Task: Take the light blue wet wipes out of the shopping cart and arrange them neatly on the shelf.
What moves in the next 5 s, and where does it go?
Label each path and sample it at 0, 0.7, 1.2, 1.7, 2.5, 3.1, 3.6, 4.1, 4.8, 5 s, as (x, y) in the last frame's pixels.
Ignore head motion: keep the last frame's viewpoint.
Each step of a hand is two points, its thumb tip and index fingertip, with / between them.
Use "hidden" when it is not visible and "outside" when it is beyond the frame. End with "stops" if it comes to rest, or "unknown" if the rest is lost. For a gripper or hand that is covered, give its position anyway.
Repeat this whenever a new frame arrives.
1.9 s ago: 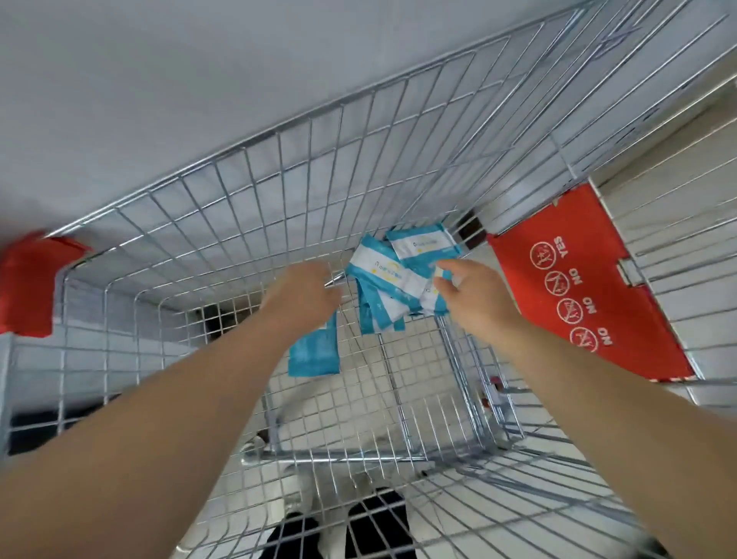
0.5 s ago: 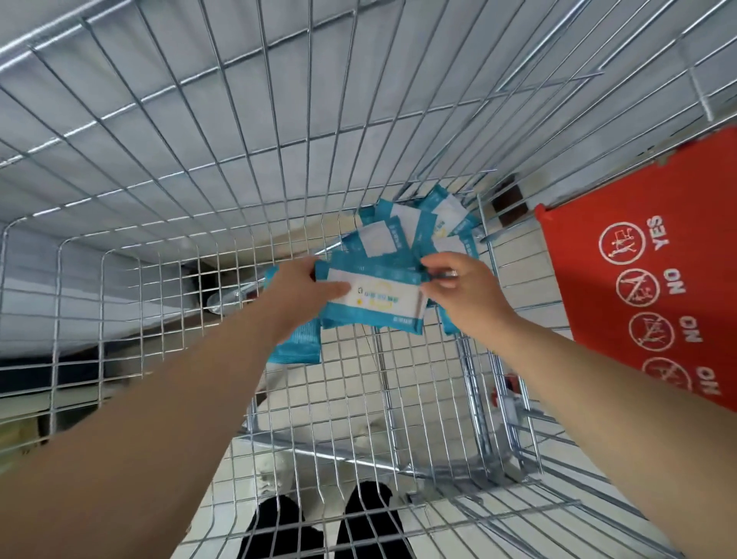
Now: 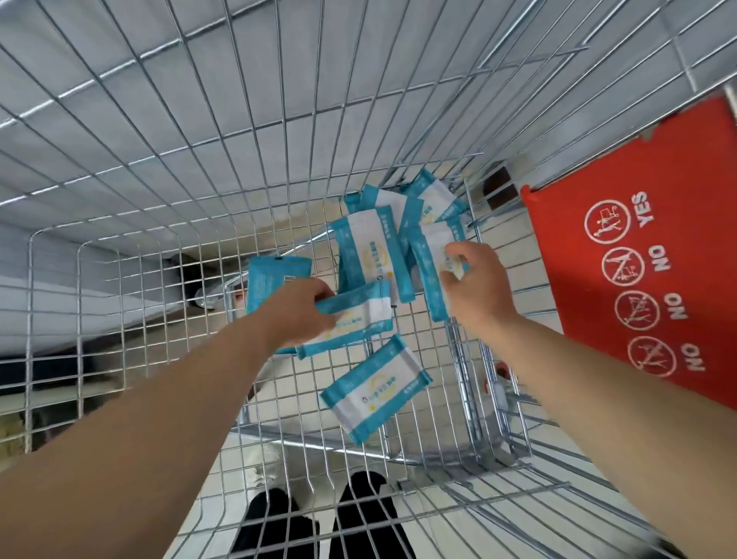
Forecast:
light blue wet wipe packs: (346, 319) (350, 328) (382, 397) (285, 302) (254, 303) (257, 362) (197, 348) hidden hidden hidden
light blue wet wipe pack: (377, 388) (377, 388) (390, 417) hidden hidden hidden hidden hidden hidden hidden
light blue wet wipe packs: (443, 267) (441, 284) (447, 283) (394, 263) (354, 293) (333, 331) (319, 304) hidden hidden hidden
left hand: (337, 318)/(333, 303) (345, 320)/(338, 317) (379, 387)/(381, 362) (286, 308)/(271, 276) (236, 297)/(216, 266) (252, 365)/(234, 317) (178, 352)/(159, 305) unknown
right hand: (448, 268)/(447, 249) (443, 285)/(450, 293) (452, 280)/(446, 275) (403, 266)/(406, 270) (351, 289)/(358, 284) (332, 335)/(332, 323) (305, 314)/(317, 285) unknown

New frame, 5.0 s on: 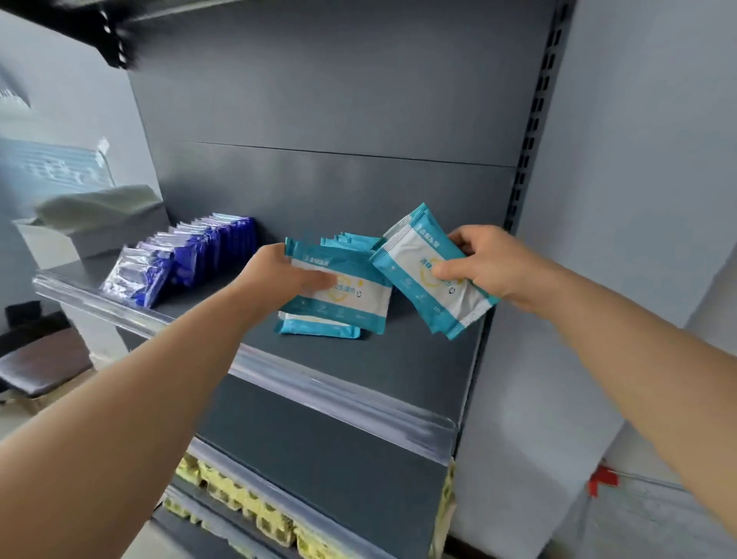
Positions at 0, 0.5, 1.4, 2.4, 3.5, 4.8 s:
light blue wet wipe packs: (339, 288) (318, 298) (309, 284) (317, 295) (323, 300) hidden
light blue wet wipe packs: (433, 272) (387, 310) (354, 313) (333, 329) (327, 358) hidden
left hand: (334, 283)/(324, 271) (323, 298)/(314, 283) (304, 273)/(309, 252) (312, 257)/(329, 274) (326, 240)/(342, 262) outside
right hand: (429, 275)/(433, 260) (377, 304)/(375, 291) (324, 305)/(369, 270) (306, 309)/(357, 268) (380, 247)/(372, 256) outside

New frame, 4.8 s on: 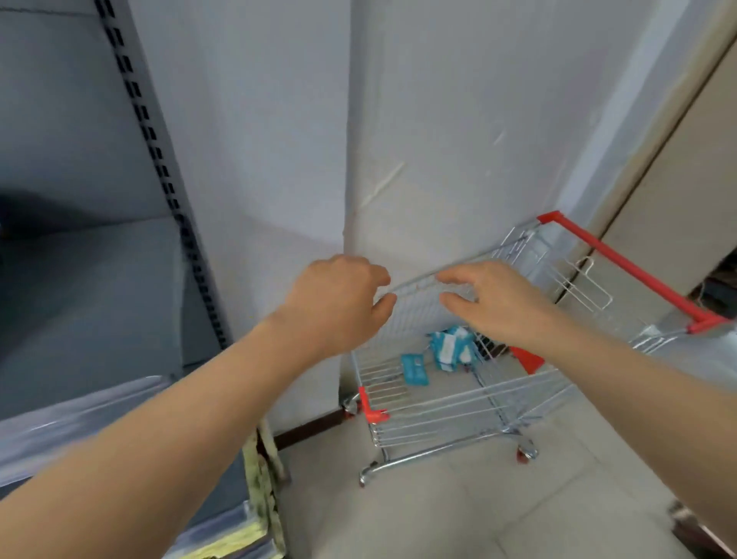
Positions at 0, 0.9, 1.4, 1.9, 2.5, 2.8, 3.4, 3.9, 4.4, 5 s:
light blue wet wipe pack: (415, 369) (415, 369) (414, 367) (412, 366) (425, 363) (431, 371) hidden hidden hidden hidden
light blue wet wipe packs: (448, 349) (448, 349) (446, 346) (445, 362) (446, 357) (435, 361) (432, 350) (427, 355) (418, 358) (419, 367)
light blue wet wipe packs: hidden (459, 324) (459, 324) (459, 324) (459, 324) (459, 324) (465, 328) (468, 342) (457, 347) (458, 355)
left hand: (397, 288)/(391, 276) (425, 348)/(421, 348) (426, 375)/(407, 356) (407, 364)/(409, 359) (421, 352)/(421, 352) (438, 361)/(429, 356) (435, 350)/(427, 345) (431, 355)/(424, 349) (423, 357)/(413, 354) (419, 371)/(407, 358)
right hand: (441, 293)/(434, 275) (475, 333)/(474, 336) (452, 347)/(453, 341) (451, 349)/(451, 349) (452, 344)/(451, 345) (454, 345)/(453, 346) (464, 338)/(464, 338) (469, 355)/(469, 356) (460, 357)/(460, 355) (460, 368)/(459, 361)

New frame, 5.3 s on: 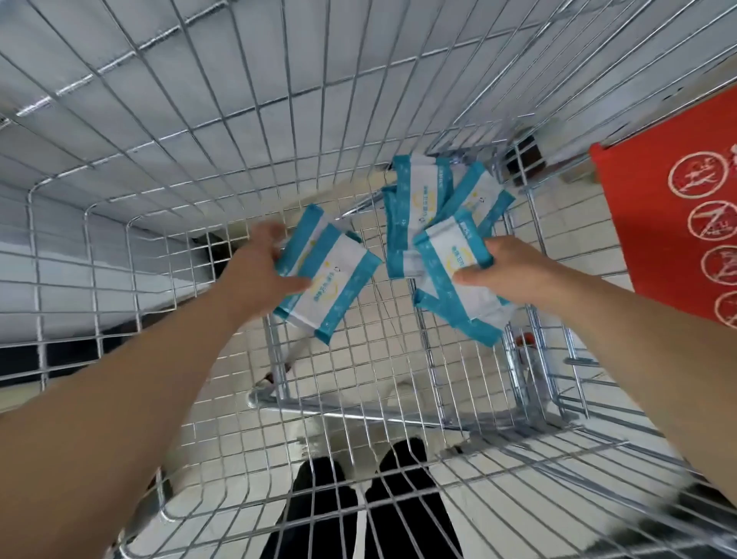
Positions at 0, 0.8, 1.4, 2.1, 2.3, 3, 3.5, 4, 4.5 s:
light blue wet wipe packs: (328, 280) (323, 253) hidden hidden hidden hidden hidden hidden hidden
light blue wet wipe packs: (463, 274) (474, 254) hidden hidden hidden hidden hidden hidden hidden
left hand: (313, 281)/(291, 231) (309, 267)/(295, 242) unknown

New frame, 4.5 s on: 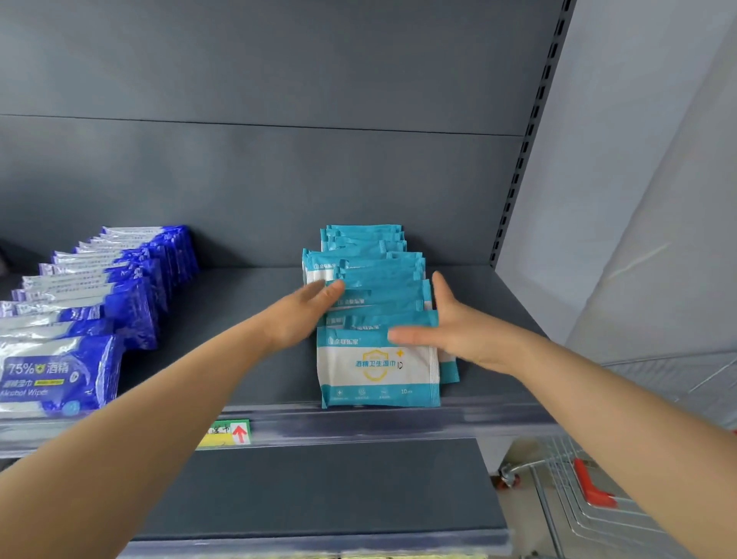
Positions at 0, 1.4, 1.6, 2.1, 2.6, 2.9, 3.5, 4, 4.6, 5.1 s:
light blue wet wipe pack: (642, 444) (642, 444) (642, 444) (642, 444) (642, 444) (642, 444) (645, 444) (634, 451) (641, 467) (616, 456)
light blue wet wipe packs: (676, 456) (676, 456) (676, 456) (676, 456) (676, 456) (676, 456) (670, 456) (670, 471) (640, 467) (607, 451)
left hand: (351, 274)/(335, 283) (377, 246)/(374, 248) (511, 282)/(488, 285) outside outside/(717, 407) (686, 406)/(676, 412) (638, 442)/(627, 443) (629, 453)/(610, 432) (634, 456)/(620, 452) (606, 445)/(594, 438)
right hand: (389, 336)/(415, 275) (473, 269)/(470, 269) (554, 294)/(546, 292) outside outside outside (676, 455)/(671, 444) (670, 460)/(668, 457) (657, 468)/(656, 465) (647, 457)/(648, 462)

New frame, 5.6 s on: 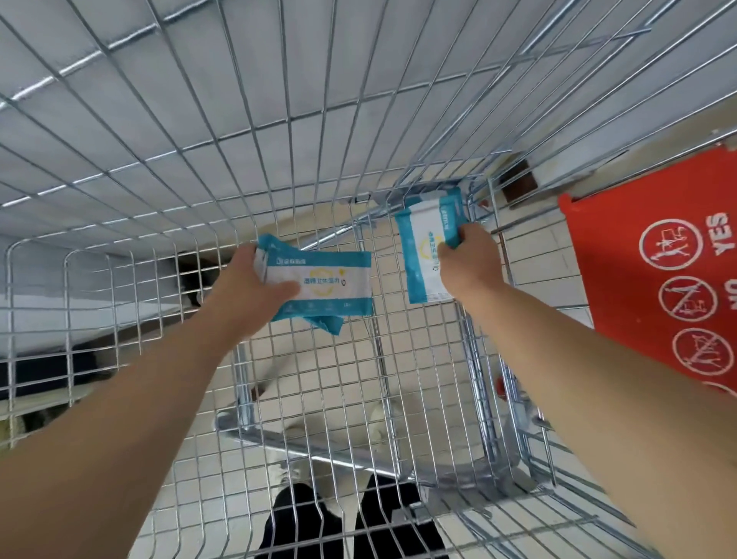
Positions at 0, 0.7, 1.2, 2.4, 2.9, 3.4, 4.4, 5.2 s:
light blue wet wipe packs: (317, 282) (292, 282) hidden hidden hidden hidden hidden hidden
light blue wet wipe packs: (432, 249) (417, 266) hidden hidden hidden hidden hidden hidden
left hand: (300, 282)/(276, 254) (278, 290)/(261, 241) unknown
right hand: (451, 243)/(446, 239) (436, 259)/(428, 236) unknown

